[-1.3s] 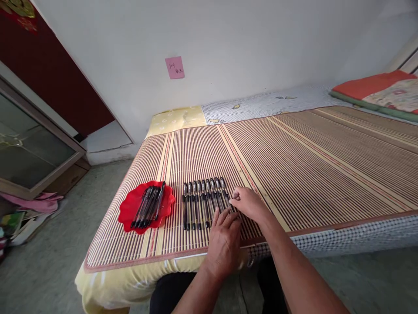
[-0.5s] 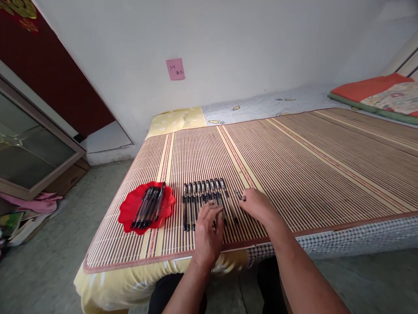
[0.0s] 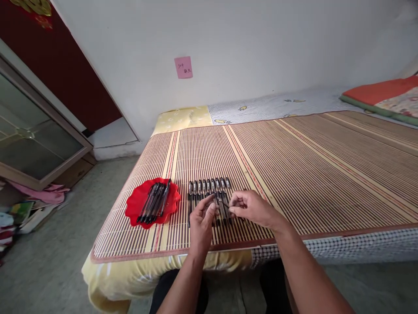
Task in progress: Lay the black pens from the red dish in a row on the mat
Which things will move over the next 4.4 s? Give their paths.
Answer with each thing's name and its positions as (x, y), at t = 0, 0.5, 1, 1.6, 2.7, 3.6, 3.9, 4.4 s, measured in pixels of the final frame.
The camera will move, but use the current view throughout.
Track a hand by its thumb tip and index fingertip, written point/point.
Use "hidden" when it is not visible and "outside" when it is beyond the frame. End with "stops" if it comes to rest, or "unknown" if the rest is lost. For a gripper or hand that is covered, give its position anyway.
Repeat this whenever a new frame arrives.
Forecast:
black pen: (234, 203) (269, 204) (279, 191) (235, 209) (235, 210) (244, 203) (241, 206) (239, 208)
left hand: (215, 203)/(215, 196) (217, 205)/(214, 205) (203, 201)/(201, 199) (205, 201)/(204, 200) (211, 203)/(209, 202) stops
right hand: (229, 210)/(231, 209) (220, 213)/(223, 213) (278, 194)/(280, 197) (231, 199)/(232, 199) (231, 197)/(233, 200) (245, 209)/(246, 208) (238, 210)/(238, 206) (237, 207)/(236, 206)

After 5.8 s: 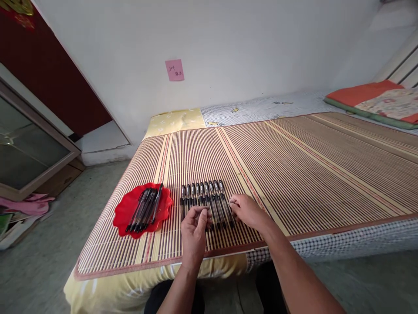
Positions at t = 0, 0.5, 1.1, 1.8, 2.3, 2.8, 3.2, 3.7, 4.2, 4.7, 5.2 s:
black pen: (157, 201) (157, 201) (159, 194) (229, 194) (202, 198) (199, 202) (198, 203) (201, 203) (214, 195) (222, 198) (225, 199)
clear and black pen cap: hidden hidden hidden (226, 185) (241, 177) (227, 186) (226, 185) (226, 185) hidden hidden hidden
left hand: (207, 209)/(209, 212) (213, 212)/(207, 233) (159, 200)/(157, 198) (229, 197)/(220, 200) (205, 191)/(200, 194) (204, 192)/(200, 195) (204, 192)/(199, 195) (207, 192)/(202, 196) (218, 199)/(210, 198) (222, 200)/(219, 203) (223, 199)/(223, 206)
right hand: (230, 204)/(232, 210) (270, 170)/(259, 182) (239, 181)/(239, 188) (227, 186)/(221, 189) (237, 175)/(240, 176) (225, 183)/(228, 185) (225, 183)/(229, 186) (224, 182)/(229, 186) (220, 182)/(220, 187) (224, 185)/(224, 190) (227, 186)/(225, 190)

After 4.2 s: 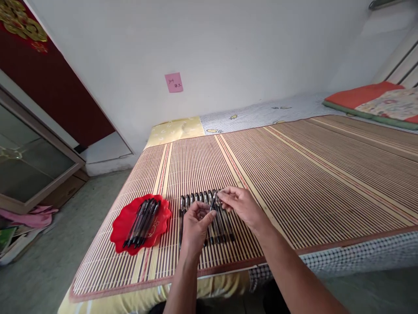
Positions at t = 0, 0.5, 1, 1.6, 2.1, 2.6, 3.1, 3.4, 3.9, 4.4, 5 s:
black pen: (211, 208) (219, 211) (223, 212) (224, 214) (224, 219) (226, 221) (223, 215) (237, 222) stops
left hand: (217, 211)/(208, 210) (220, 213)/(218, 216) (222, 212)/(222, 219) (225, 209)/(222, 219) (225, 208)/(227, 223) (227, 210)/(230, 223) (225, 208)/(222, 222) (218, 206)/(222, 218) (223, 220)/(225, 217) (244, 243)/(248, 235) (231, 225)/(234, 224)
right hand: (219, 194)/(218, 198) (222, 196)/(223, 201) (226, 197)/(224, 201) (226, 199)/(219, 200) (226, 200)/(220, 202) (228, 198)/(223, 201) (222, 204)/(223, 207) (231, 199)/(233, 203) (231, 204)/(234, 209) (236, 205)/(235, 207) (236, 208)/(236, 210)

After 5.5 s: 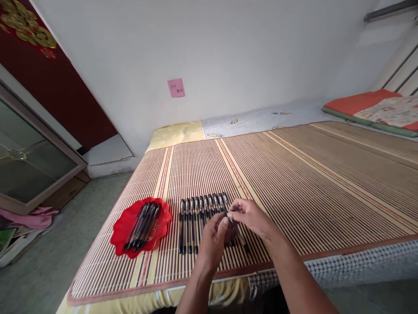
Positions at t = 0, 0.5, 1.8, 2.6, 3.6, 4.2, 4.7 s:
black pen: (239, 234) (222, 220) (224, 216) (241, 226) (235, 225) stops
left hand: (227, 217)/(229, 216) (229, 218)/(228, 216) (224, 218)/(223, 227) (229, 226)/(233, 220) (234, 244)/(241, 235) (234, 246)/(242, 242) (236, 246)/(246, 236)
right hand: (227, 215)/(230, 215) (225, 202)/(225, 205) (229, 200)/(225, 202) (232, 206)/(238, 214) (234, 215)/(234, 216) stops

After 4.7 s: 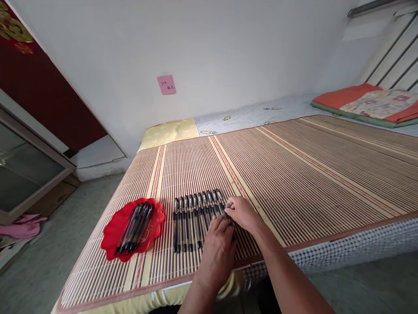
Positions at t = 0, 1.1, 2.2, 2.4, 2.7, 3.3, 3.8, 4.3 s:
left hand: (231, 240)/(240, 230) (189, 212)/(192, 208) (187, 212)/(190, 209) (188, 212)/(191, 209) (188, 212)/(191, 209) (187, 212)/(190, 209) stops
right hand: (228, 209)/(227, 211) (216, 198)/(210, 194) (223, 191)/(217, 185) (221, 194)/(218, 186) (221, 194)/(218, 187) (216, 190)/(210, 188) (218, 191)/(211, 188) (207, 193)/(200, 191)

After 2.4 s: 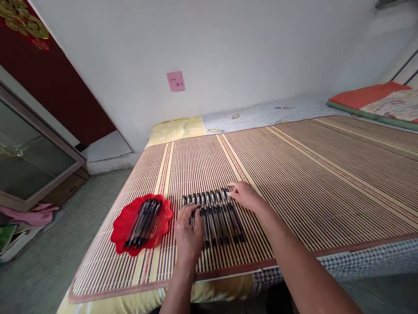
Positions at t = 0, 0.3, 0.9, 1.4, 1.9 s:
right hand: (230, 193)/(227, 185) (229, 193)/(226, 186) (224, 189)/(218, 187) (227, 190)/(219, 187) (216, 191)/(208, 189)

